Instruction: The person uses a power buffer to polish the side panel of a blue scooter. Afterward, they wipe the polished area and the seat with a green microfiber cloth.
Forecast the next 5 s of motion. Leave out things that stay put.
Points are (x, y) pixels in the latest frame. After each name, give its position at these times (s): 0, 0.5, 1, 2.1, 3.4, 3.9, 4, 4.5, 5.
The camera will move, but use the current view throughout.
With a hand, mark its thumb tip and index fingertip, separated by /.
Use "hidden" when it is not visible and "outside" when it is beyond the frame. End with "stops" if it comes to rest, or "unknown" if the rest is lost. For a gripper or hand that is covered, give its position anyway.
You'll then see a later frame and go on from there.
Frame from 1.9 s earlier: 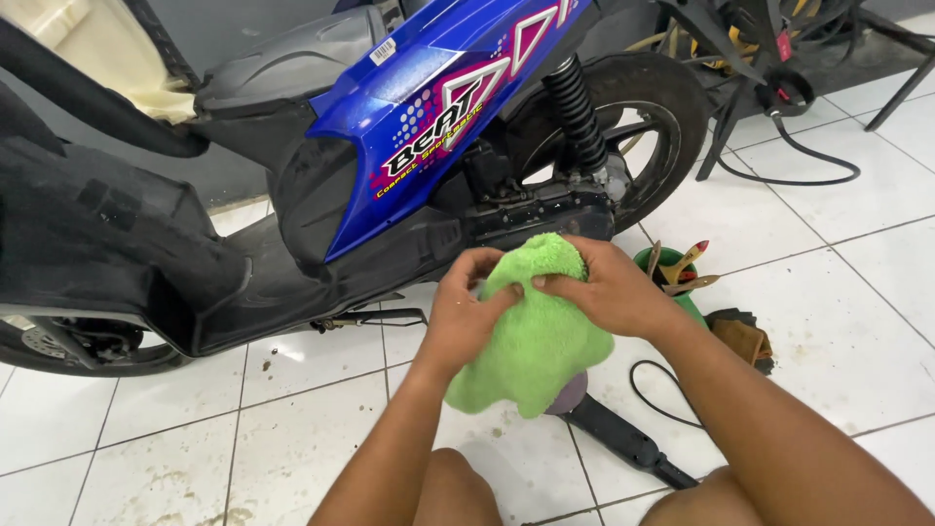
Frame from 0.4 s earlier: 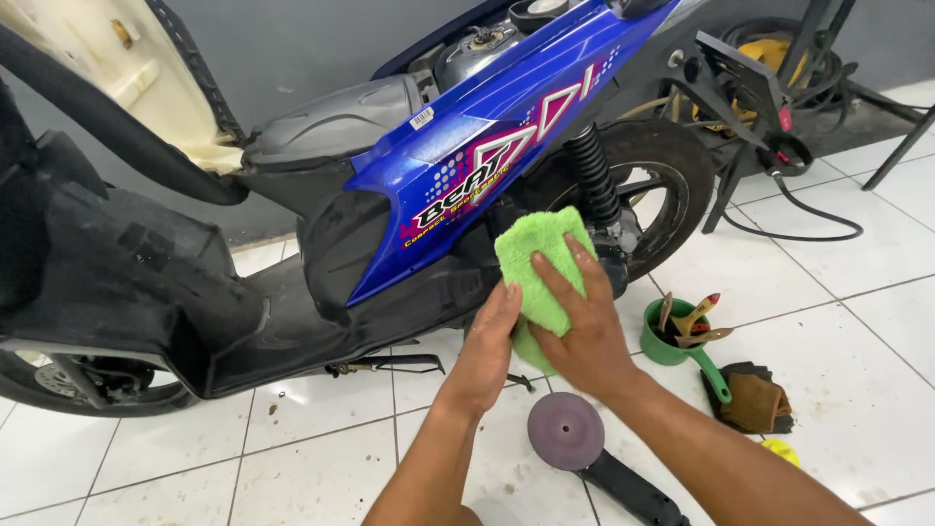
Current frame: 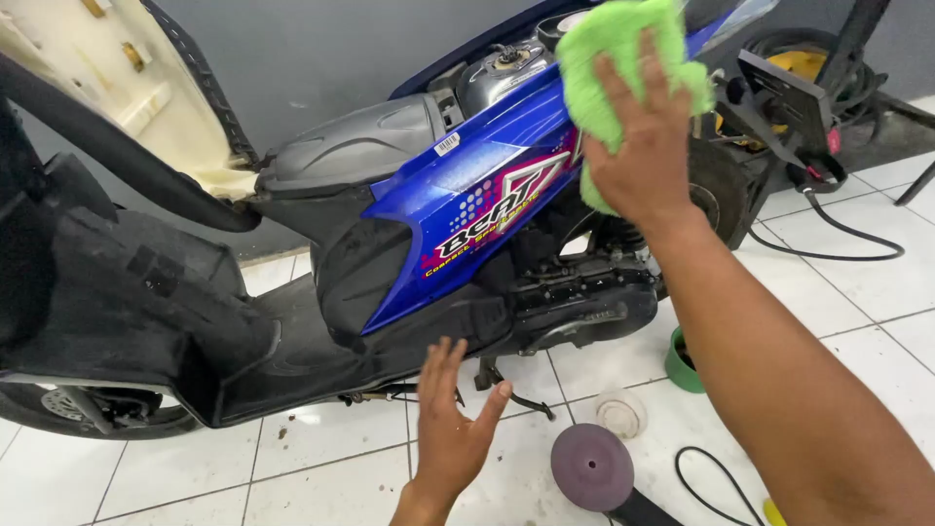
green microfiber cloth: (625, 80) (476, 195) (521, 140) (563, 116) (643, 76) (485, 148) (581, 89) (412, 221) (458, 273)
left hand: (503, 384)/(469, 342) (423, 333)/(349, 314) (426, 329)/(350, 312) (423, 327)/(352, 313) (424, 330)/(353, 316) (423, 331)/(351, 316) stops
right hand: (596, 123)/(620, 44) (449, 246)/(429, 212) (472, 189)/(464, 159) (522, 154)/(528, 123) (603, 88)/(620, 59) (455, 169)/(445, 150) (541, 96)/(540, 78) (401, 244)/(380, 228) (451, 293)/(434, 291)

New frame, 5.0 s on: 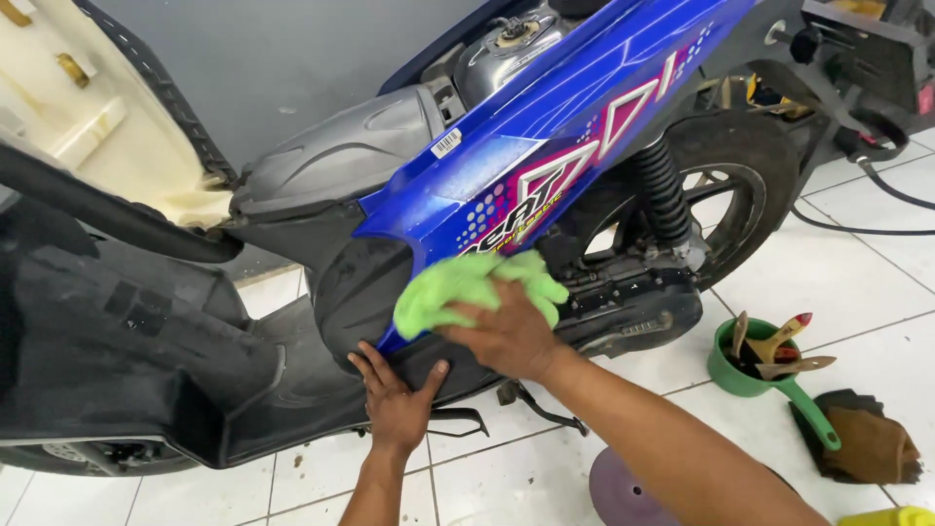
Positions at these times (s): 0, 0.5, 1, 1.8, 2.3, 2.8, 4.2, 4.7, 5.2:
green microfiber cloth: (475, 289) (509, 221) (524, 266) (452, 312) (445, 321) (551, 144) (664, 75) (558, 154) (471, 219)
right hand: (469, 312)/(449, 312) (489, 273)/(470, 261) (490, 314)/(479, 313) (438, 362)/(401, 362) (424, 366)/(414, 373) (499, 191)/(534, 122) (606, 99)/(666, 39) unknown

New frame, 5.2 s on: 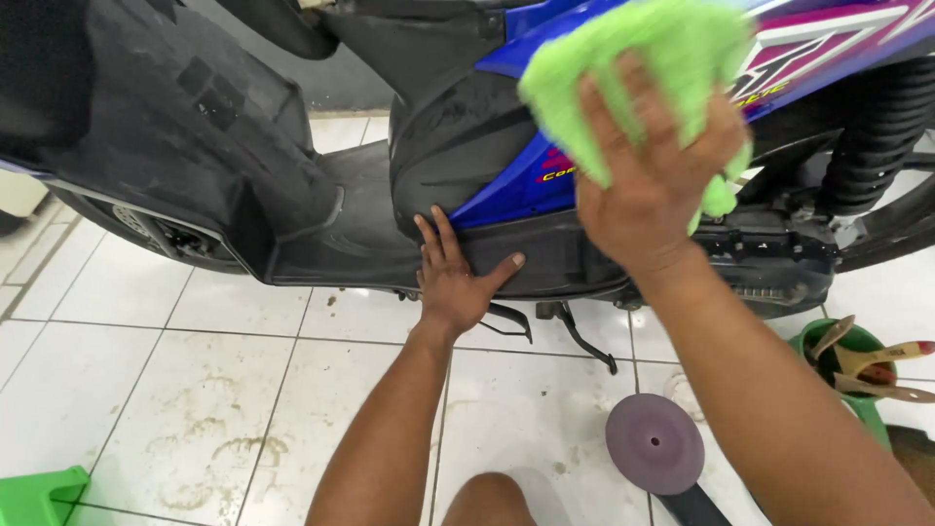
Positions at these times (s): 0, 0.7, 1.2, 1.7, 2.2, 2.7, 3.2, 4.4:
green microfiber cloth: (643, 80) (544, 208) outside outside outside outside outside outside
right hand: (583, 142)/(580, 88) (485, 239)/(457, 237) outside (895, 9)/outside outside outside outside outside

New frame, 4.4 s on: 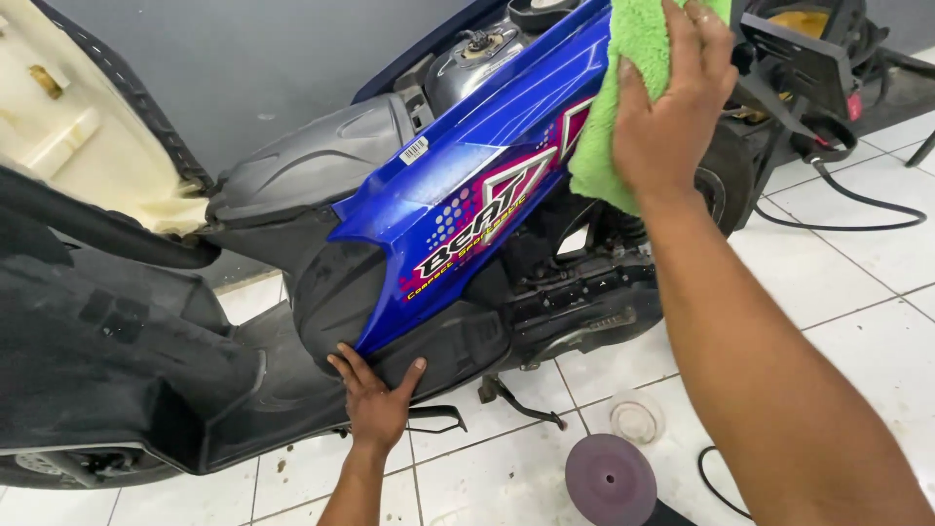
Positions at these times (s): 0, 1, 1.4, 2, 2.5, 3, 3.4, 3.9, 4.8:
green microfiber cloth: (640, 80) (506, 165) (434, 249) (397, 248) (68, 122) outside outside outside (648, 97)
black scooter seat with cream underside: (70, 129) (70, 129) (70, 129) (70, 129) (70, 129) outside outside outside (442, 36)
left hand: (420, 362)/(336, 348) (425, 364)/(342, 345) (429, 360)/(345, 343) (403, 365)/(348, 340) outside outside outside outside (437, 114)/(400, 56)
right hand: (610, 65)/(651, 6) (494, 207)/(477, 169) (429, 280)/(386, 263) (389, 280)/(343, 249) (94, 177)/outside outside (185, 58)/outside (501, 70)/outside (606, 141)/(610, 63)

